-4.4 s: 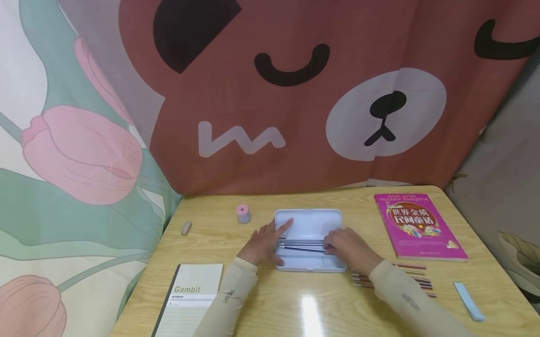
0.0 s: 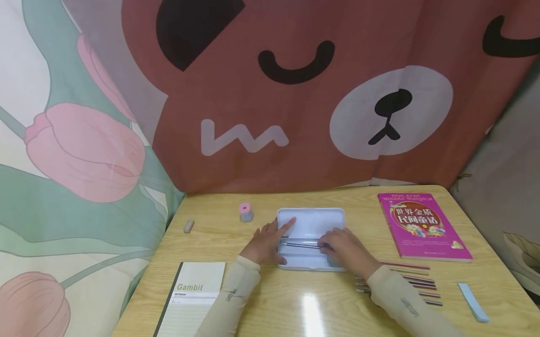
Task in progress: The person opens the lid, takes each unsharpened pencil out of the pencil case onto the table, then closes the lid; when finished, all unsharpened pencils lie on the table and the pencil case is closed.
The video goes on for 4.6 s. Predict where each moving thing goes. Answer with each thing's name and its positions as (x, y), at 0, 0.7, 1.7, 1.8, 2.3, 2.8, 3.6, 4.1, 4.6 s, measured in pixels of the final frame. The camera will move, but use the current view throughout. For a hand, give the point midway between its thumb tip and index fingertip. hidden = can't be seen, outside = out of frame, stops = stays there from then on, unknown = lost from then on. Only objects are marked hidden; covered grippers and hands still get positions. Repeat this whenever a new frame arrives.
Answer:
dark striped unsharpened pencil: (310, 245) (315, 242) (391, 294) (392, 297) (393, 301) (393, 302) (392, 301) hidden hidden
right hand: (321, 250) (330, 247) (410, 297) (413, 300) (414, 302) (408, 296) (361, 238) (331, 238) (331, 236)

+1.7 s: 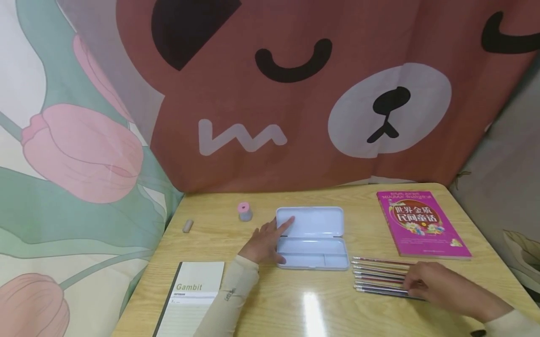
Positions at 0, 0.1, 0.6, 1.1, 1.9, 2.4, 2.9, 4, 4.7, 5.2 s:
left hand: (291, 240) (291, 240) (291, 240) (291, 240) (293, 236) (297, 232) (295, 232) (308, 234) (307, 238) (308, 242)
right hand: (409, 295) (412, 299) (413, 301) (407, 295) (359, 236) (330, 237) (329, 235) (322, 246) (324, 249) (324, 251)

